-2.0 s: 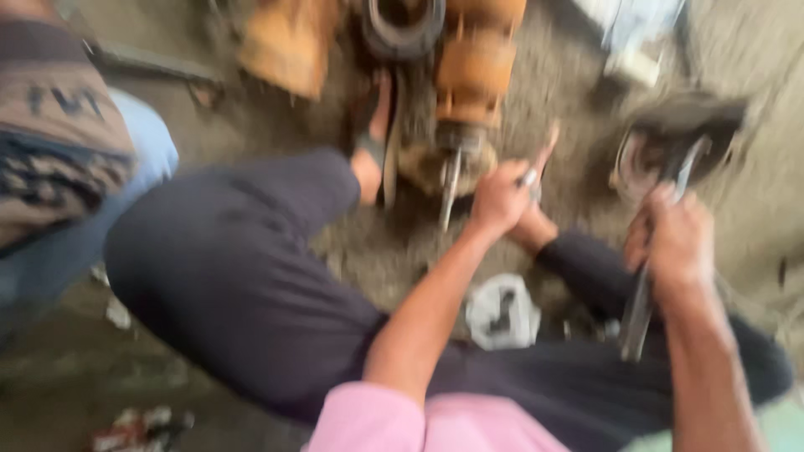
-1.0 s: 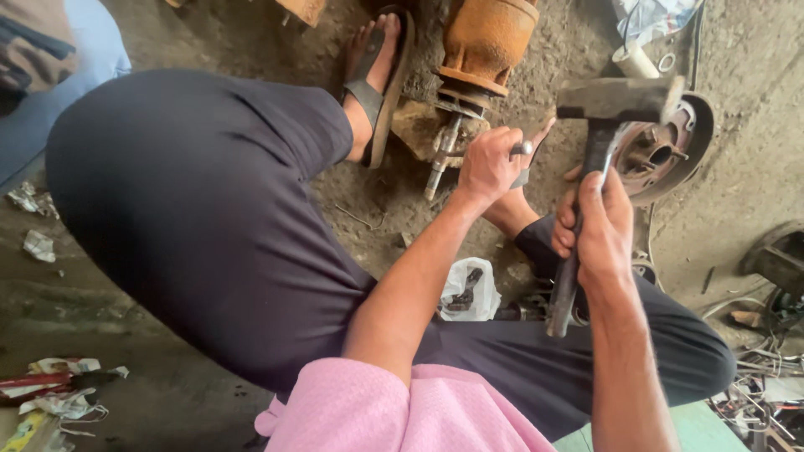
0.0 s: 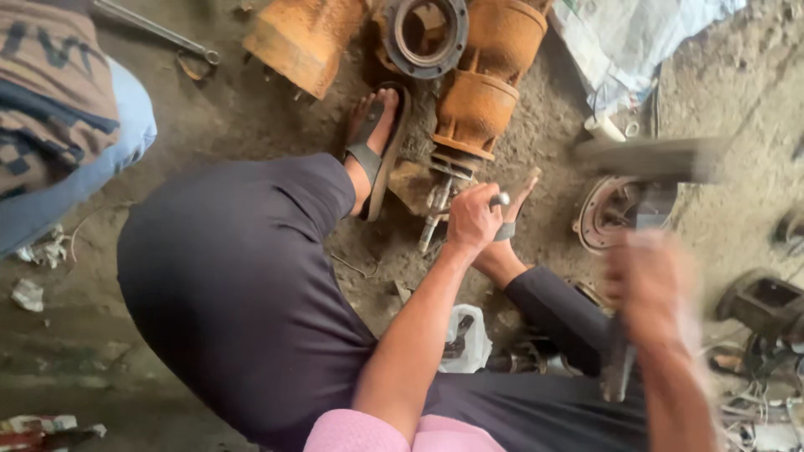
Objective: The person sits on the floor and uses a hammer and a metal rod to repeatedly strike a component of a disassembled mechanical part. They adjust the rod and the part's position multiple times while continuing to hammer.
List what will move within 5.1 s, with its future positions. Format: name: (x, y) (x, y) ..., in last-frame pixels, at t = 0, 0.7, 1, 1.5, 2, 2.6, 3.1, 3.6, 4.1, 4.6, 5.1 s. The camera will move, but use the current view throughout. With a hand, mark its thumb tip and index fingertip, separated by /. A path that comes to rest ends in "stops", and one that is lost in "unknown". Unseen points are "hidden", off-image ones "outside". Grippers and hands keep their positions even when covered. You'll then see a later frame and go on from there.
hammer with dark metal handle: (647, 220) (649, 223) (572, 241) (553, 232) (643, 213) (592, 254) (724, 289) (589, 264) (578, 247) (556, 231) (565, 208)
metal rod chisel: (479, 205) (492, 216) (487, 211) (485, 211) (482, 206) (484, 212) (480, 218) (492, 231) (485, 212) (479, 207) (481, 203)
left hand: (497, 200)/(493, 200) (513, 218)/(512, 212) (514, 210)/(504, 209) (515, 209)/(503, 208) (505, 204)/(497, 203) (510, 212)/(503, 211) (500, 219)/(496, 215) (508, 235)/(510, 224) (515, 210)/(500, 210) (501, 199)/(496, 204) (501, 197)/(495, 200)
right hand: (645, 238)/(626, 257) (653, 226)/(626, 245) (575, 245)/(562, 264) (553, 241)/(551, 259) (609, 232)/(608, 246) (594, 260)/(575, 278) (685, 264)/(657, 273) (589, 277)/(569, 293) (577, 257)/(563, 276) (554, 239)/(549, 259) (580, 211)/(578, 232)

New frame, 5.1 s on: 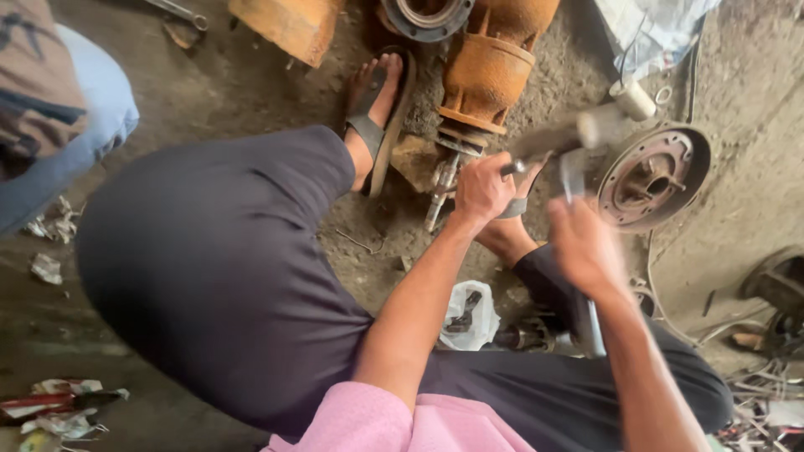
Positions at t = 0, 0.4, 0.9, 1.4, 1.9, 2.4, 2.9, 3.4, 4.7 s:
hammer with dark metal handle: (573, 186) (621, 175) (655, 179) (618, 176) (579, 91) (569, 105) stops
metal rod chisel: (489, 177) (490, 177) (495, 198) (389, 161) (393, 219) (397, 218) (408, 220) (398, 217) (404, 225)
rusty orange pump assembly with shaft: (490, 63) (490, 63) (490, 63) (490, 63) (490, 38) (490, 39) (518, 40) (507, 43) (534, 30)
left hand: (510, 171)/(504, 174) (511, 172)/(507, 169) (511, 191)/(504, 192) (423, 151)/(392, 148) (417, 224)/(406, 222) (414, 225)/(410, 220) (422, 222)/(411, 219) (417, 224)/(414, 216) (416, 232)/(411, 226)
right hand: (589, 188)/(587, 210) (622, 180)/(610, 199) (673, 197)/(630, 216) (621, 168)/(600, 189) (581, 96)/(597, 91) (512, 105)/(522, 106) (463, 98)/(477, 97) (446, 97)/(513, 73) outside

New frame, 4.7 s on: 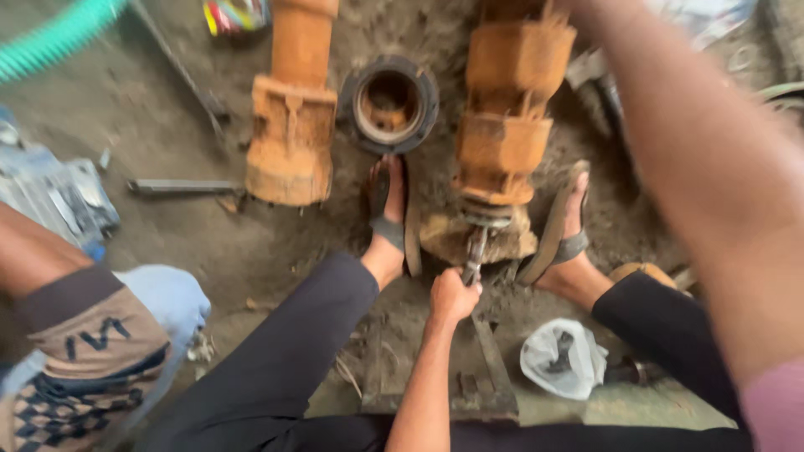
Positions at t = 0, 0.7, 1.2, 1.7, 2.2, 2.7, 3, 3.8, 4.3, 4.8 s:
metal rod chisel: (466, 279) (492, 280) (475, 287) (471, 265) (464, 271) (465, 281) (463, 273) (466, 252) (467, 263) (463, 265)
rusty orange pump assembly with shaft: (513, 94) (493, 96) (490, 122) (479, 104) (486, 109) (485, 139) (478, 136) (480, 82) (479, 95) (476, 108)
left hand: (479, 284)/(474, 277) (503, 284)/(494, 280) (503, 288)/(488, 289) (493, 270)/(477, 263) (483, 272)/(468, 271) (485, 282)/(472, 280) (484, 276)/(471, 274) (490, 257)/(470, 251) (486, 264)/(472, 266) (481, 266)/(470, 268)
right hand: (480, 30)/(501, 3) (474, 238)/(472, 199) (488, 219)/(486, 184) (620, 71)/(640, 53) (625, 120)/(665, 99) (591, 112)/(626, 94) (606, 112)/(634, 99) (514, 214)/(551, 174) (497, 260)/(508, 188) (502, 259)/(508, 207)

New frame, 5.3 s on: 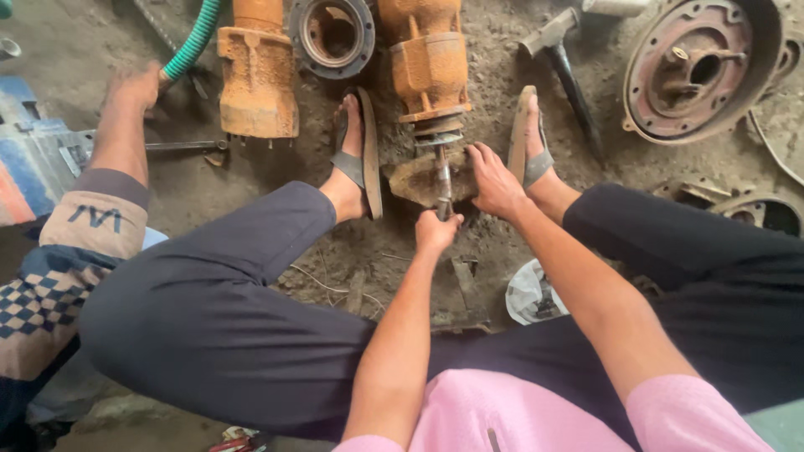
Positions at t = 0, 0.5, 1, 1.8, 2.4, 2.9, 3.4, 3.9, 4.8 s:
metal rod chisel: (442, 213) (416, 224) (411, 218) (393, 177) (400, 124) (404, 102) (397, 103) (437, 219) (445, 210)
rusty orange pump assembly with shaft: (427, 56) (426, 39) (426, 39) (426, 39) (427, 27) (430, 15) outside outside (431, 21)
brown stone block: (436, 177) (437, 177) (437, 176) (445, 173) (445, 173) (445, 173) (445, 173) (428, 168) (430, 150)
left hand: (463, 216)/(451, 221) (439, 206)/(427, 214) (426, 195)/(413, 197) (409, 153)/(395, 165) (440, 110)/(424, 118) (447, 85)/(418, 93) (433, 82)/(411, 96) (465, 205)/(448, 214) (461, 203)/(450, 208)
right hand: (474, 199)/(469, 143) (471, 201)/(472, 141) (468, 203)/(474, 147) (475, 78)/(490, 82) (479, 63)/(454, 77) (484, 44)/(453, 55) (476, 88)/(483, 90) (460, 206)/(468, 142) (470, 182)/(463, 119)

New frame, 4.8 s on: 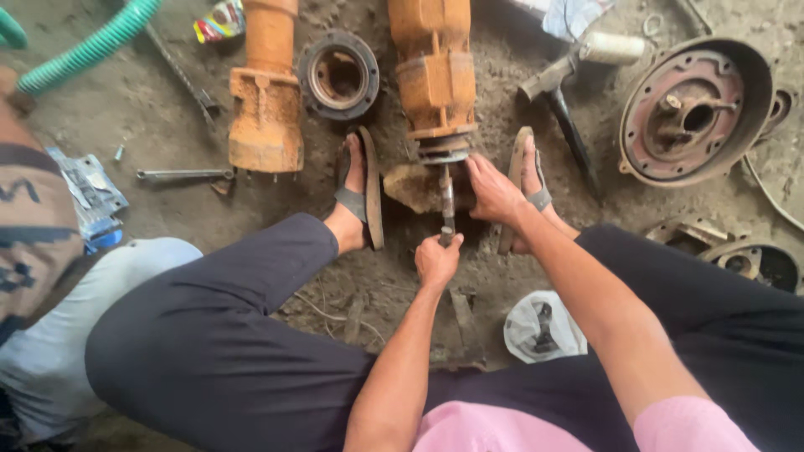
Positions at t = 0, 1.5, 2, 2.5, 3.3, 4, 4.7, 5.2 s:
hammer with dark metal handle: (565, 123) (565, 123) (565, 123) (566, 114) (761, 95) (595, 209) (610, 204) (584, 206)
metal rod chisel: (445, 242) (441, 237) (442, 237) (443, 247) (413, 198) (428, 202) (501, 219) (500, 201)
rusty orange pump assembly with shaft: (435, 65) (433, 58) (434, 67) (432, 67) (396, 131) stops
left hand: (461, 236)/(450, 240) (458, 235)/(447, 234) (458, 234)/(444, 233) (460, 243)/(450, 247) (429, 176)/(422, 187) (445, 183)/(427, 180) (550, 209)/(524, 219) (537, 181)/(526, 192)
right hand: (470, 217)/(464, 156) (474, 219)/(462, 161) (486, 208)/(481, 149) (554, 123)/(575, 110) (748, 128)/(694, 147) (600, 169)/(599, 202) (595, 197)/(590, 221) (572, 206)/(573, 227)

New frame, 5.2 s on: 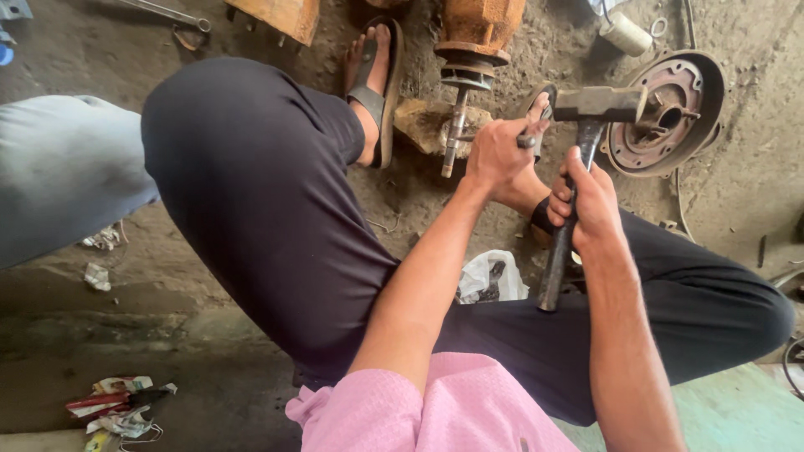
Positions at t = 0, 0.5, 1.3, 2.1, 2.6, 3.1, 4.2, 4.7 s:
hammer with dark metal handle: (584, 153) (584, 152) (655, 151) (583, 163) (557, 149) outside (592, 161) (582, 146)
metal rod chisel: (501, 141) (499, 125) (495, 125) (498, 120) (490, 121) (492, 120) (500, 114) (499, 123)
left hand: (543, 126)/(526, 137) (541, 110)/(526, 128) (536, 109)/(518, 126) (544, 100)/(525, 121) (534, 113)/(523, 117) (523, 112)/(514, 123) (539, 97)/(517, 118) (534, 98)/(518, 123)
right hand: (576, 150)/(568, 172) (572, 157)/(563, 172) (640, 148)/(609, 167) (586, 168)/(570, 189) (545, 157)/(548, 173) outside (558, 190)/(572, 188) (550, 177)/(567, 174)

